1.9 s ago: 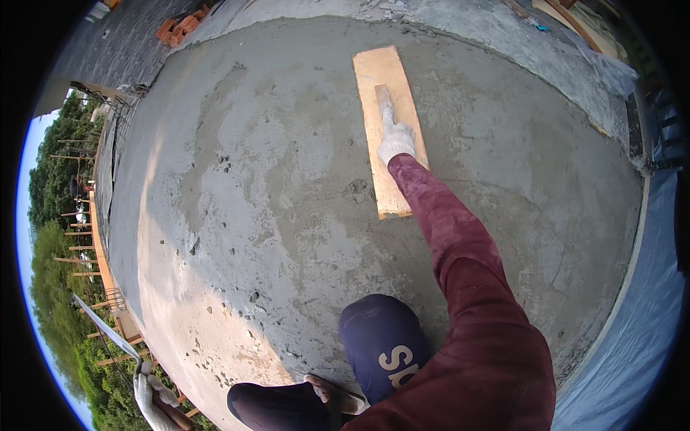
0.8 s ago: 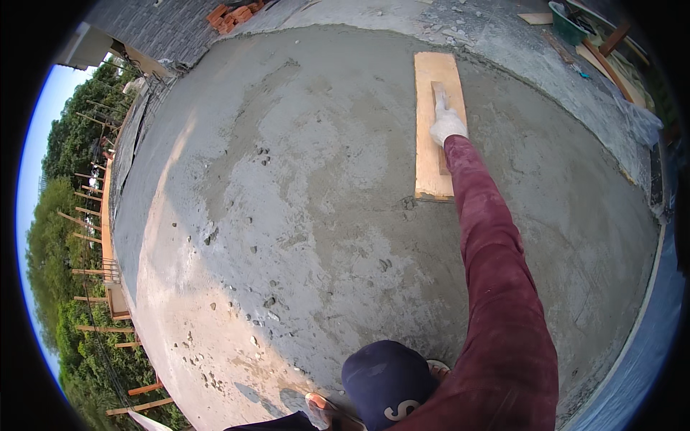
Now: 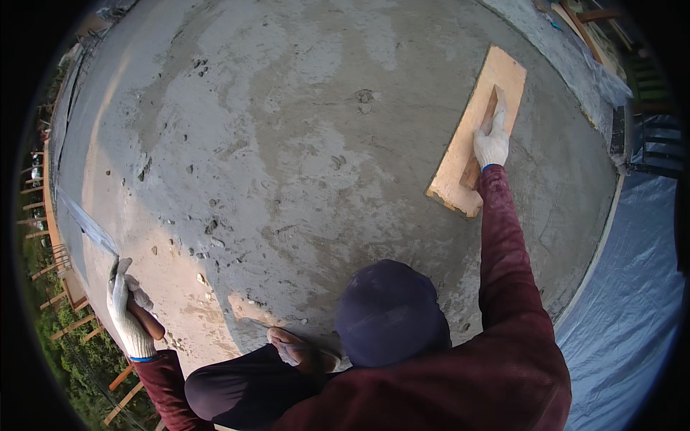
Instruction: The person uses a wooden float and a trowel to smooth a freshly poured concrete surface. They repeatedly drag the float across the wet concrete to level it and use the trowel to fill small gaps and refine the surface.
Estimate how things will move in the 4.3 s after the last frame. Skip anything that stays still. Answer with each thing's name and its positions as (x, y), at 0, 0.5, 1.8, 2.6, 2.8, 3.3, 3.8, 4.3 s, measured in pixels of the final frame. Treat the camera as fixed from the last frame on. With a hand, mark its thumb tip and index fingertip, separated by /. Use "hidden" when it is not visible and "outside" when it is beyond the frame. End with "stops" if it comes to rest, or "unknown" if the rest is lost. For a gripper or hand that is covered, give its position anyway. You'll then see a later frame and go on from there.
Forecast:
wooden float: (482, 131) (383, 139) (373, 77) (328, 54) (376, 139) (331, 72) (340, 164) (348, 209)
pointed steel trowel with wooden handle: (113, 254) (164, 250) (164, 260) (161, 234) (170, 274) (172, 234) (166, 242) (154, 243)
left hand: (119, 277)/(124, 259) (166, 269)/(170, 256) (169, 284)/(173, 272) (161, 259)/(168, 245) (166, 297)/(178, 288) (164, 262)/(178, 251) (157, 266)/(172, 254) (146, 265)/(165, 253)
right hand: (480, 131)/(504, 107) (389, 164)/(391, 123) (384, 84)/(378, 50) (330, 53)/(318, 29) (406, 171)/(388, 131) (326, 69)/(309, 44) (372, 181)/(352, 152) (393, 230)/(361, 217)

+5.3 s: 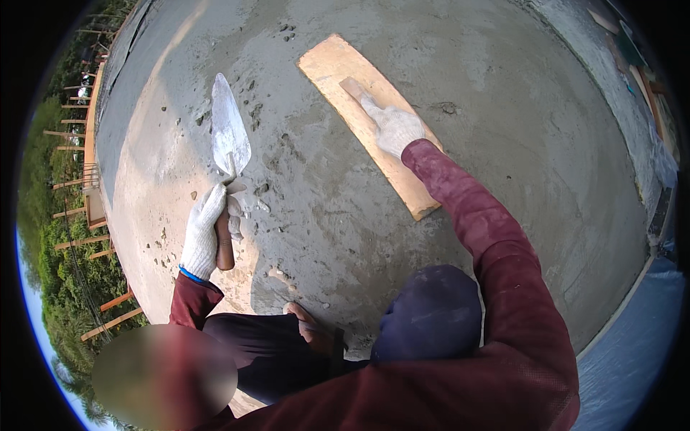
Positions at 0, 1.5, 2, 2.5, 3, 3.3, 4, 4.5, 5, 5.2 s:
wooden float: (375, 121) (316, 110) (379, 172) (382, 149) (450, 91) (471, 183) (363, 159) (564, 238) (510, 153) (526, 215)
pointed steel trowel with wooden handle: (232, 172) (170, 195) (204, 202) (213, 195) (246, 176) (177, 194) (197, 189) (221, 202) (245, 170) (245, 189)
left hand: (218, 191)/(235, 187) (160, 220)/(176, 204) (199, 221)/(215, 217) (205, 209)/(224, 207) (233, 187)/(253, 189) (171, 201)/(188, 196) (192, 201)/(209, 196) (213, 211)/(225, 213) (236, 180)/(248, 179) (236, 196)/(247, 197)
right hand: (384, 129)/(365, 95) (326, 113)/(302, 92) (412, 202)/(391, 172) (398, 165)/(379, 130) (459, 95)/(453, 62) (487, 235)/(488, 200) (380, 170)/(347, 144) (562, 243)/(587, 232) (509, 166)/(524, 137) (520, 246)/(540, 220)

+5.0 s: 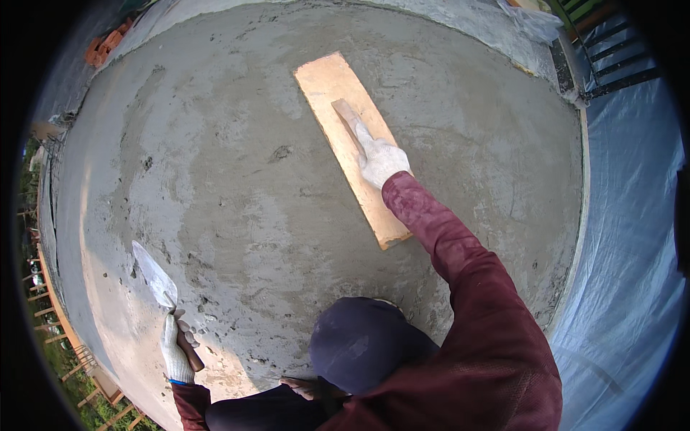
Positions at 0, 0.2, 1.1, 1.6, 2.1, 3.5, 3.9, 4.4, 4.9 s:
wooden float: (358, 145) (414, 184) (452, 119) (535, 214) (398, 218) (333, 168) (302, 234) (207, 245) (210, 259)
pointed steel trowel with wooden handle: (170, 306) (179, 319) (191, 271) (172, 302) (187, 202) (133, 349) (139, 326) (133, 360) (143, 403)
left hand: (168, 317)/(178, 311) (176, 329)/(185, 324) (187, 283)/(194, 282) (169, 309)/(178, 305) (181, 213)/(190, 209) (139, 368)/(141, 351) (147, 357)/(148, 341) (147, 391)/(143, 377) (156, 422)/(146, 416)
right hand: (365, 157)/(362, 122) (429, 214)/(430, 178) (454, 128)/(460, 101) (534, 214)/(556, 203) (406, 241)/(396, 209) (351, 177)/(334, 142) (341, 247)/(312, 232) (213, 241)/(186, 234) (246, 251)/(211, 246)

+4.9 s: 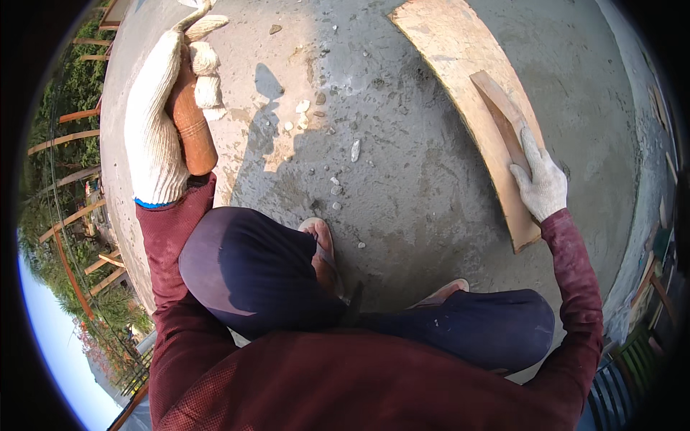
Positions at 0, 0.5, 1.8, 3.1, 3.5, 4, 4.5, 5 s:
wooden float: (493, 113) (467, 234) (463, 65) (292, 259) (299, 226) (309, 269) (278, 214) (286, 120)
pointed steel trowel with wooden handle: (194, 27) (179, 149) (249, 343) (170, 349) (160, 339) (163, 340) (172, 345) (166, 296)
left hand: (158, 76)/(157, 46) (163, 236)/(166, 210) (245, 341)/(250, 339) (167, 364)/(164, 349) (161, 353)/(161, 339) (166, 353)/(167, 341) (173, 352)/(174, 336) (175, 327)/(173, 305)
right hand: (517, 167)/(523, 127) (505, 228)/(482, 232) (499, 84)/(476, 66) (307, 246)/(293, 255) (327, 205)/(308, 207) (317, 269)/(307, 282) (299, 216)/(286, 211) (294, 130)/(279, 122)

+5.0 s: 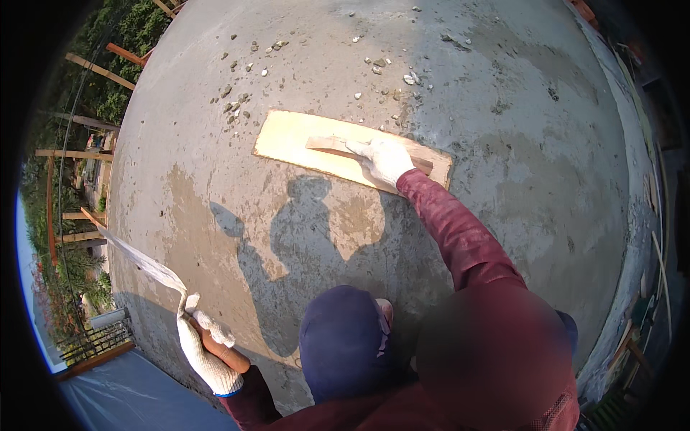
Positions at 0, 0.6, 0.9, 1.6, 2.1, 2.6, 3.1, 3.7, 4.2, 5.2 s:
wooden float: (354, 150) (415, 128) (433, 145) (490, 135) (439, 111) (419, 114) (464, 166) (496, 220) (484, 141) (446, 117)
pointed steel trowel with wooden handle: (178, 289) (368, 224) (368, 190) (411, 190) (396, 194) (401, 185) (416, 197) (401, 170) (426, 181) (422, 178)
left hand: (181, 330)/(184, 302) (315, 264)/(345, 242) (339, 222)/(357, 210) (379, 208)/(391, 204) (362, 217)/(384, 211) (370, 212)/(390, 209) (380, 217)/(400, 212) (365, 187)/(382, 184) (390, 195)/(408, 196) (389, 194)/(412, 197)
right hand: (358, 162)/(345, 149) (426, 143)/(414, 124) (448, 177)/(457, 151) (484, 141)/(499, 120) (435, 118)/(442, 91) (416, 129)/(422, 94) (453, 176)/(468, 147) (474, 237)/(504, 218) (476, 148)/(492, 121) (439, 131)/(447, 100)

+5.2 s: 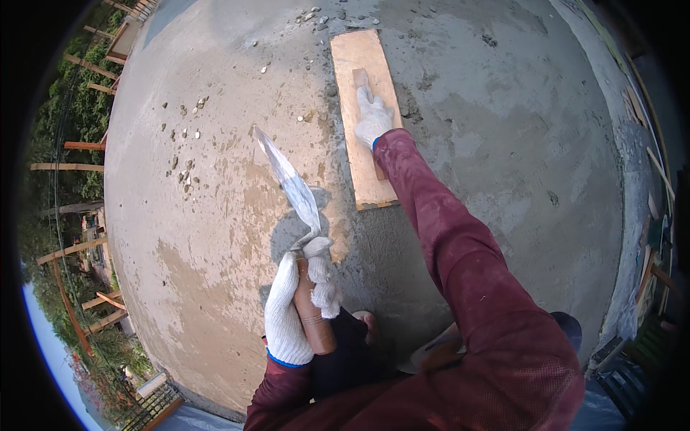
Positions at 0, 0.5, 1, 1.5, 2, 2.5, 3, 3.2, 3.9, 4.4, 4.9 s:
wooden float: (368, 114) (351, 122) (418, 100) (411, 110) (392, 148) (417, 194) (400, 177) (408, 139) (403, 103) (377, 119) (304, 151)
pointed steel trowel with wooden handle: (313, 224) (293, 231) (317, 218) (328, 222) (324, 242) (297, 240) (293, 215) (307, 231) (314, 236) (308, 228) (302, 222)
left hand: (279, 258)/(313, 242) (260, 259)/(293, 242) (279, 246)/(317, 230) (289, 258)/(326, 238) (290, 279)/(321, 257) (262, 271)/(300, 249) (268, 249)/(303, 232) (274, 260)/(309, 242) (276, 263)/(310, 248) (274, 258)/(308, 245) (272, 253)/(302, 236)
right hand: (364, 131)/(362, 96) (347, 137)/(346, 103) (410, 119)/(413, 84) (410, 118)/(415, 83) (387, 160)/(393, 124) (411, 213)/(424, 178) (397, 189)/(400, 154) (404, 153)/(407, 118) (395, 113)/(396, 83) (368, 131)/(364, 100) (308, 167)/(295, 136)

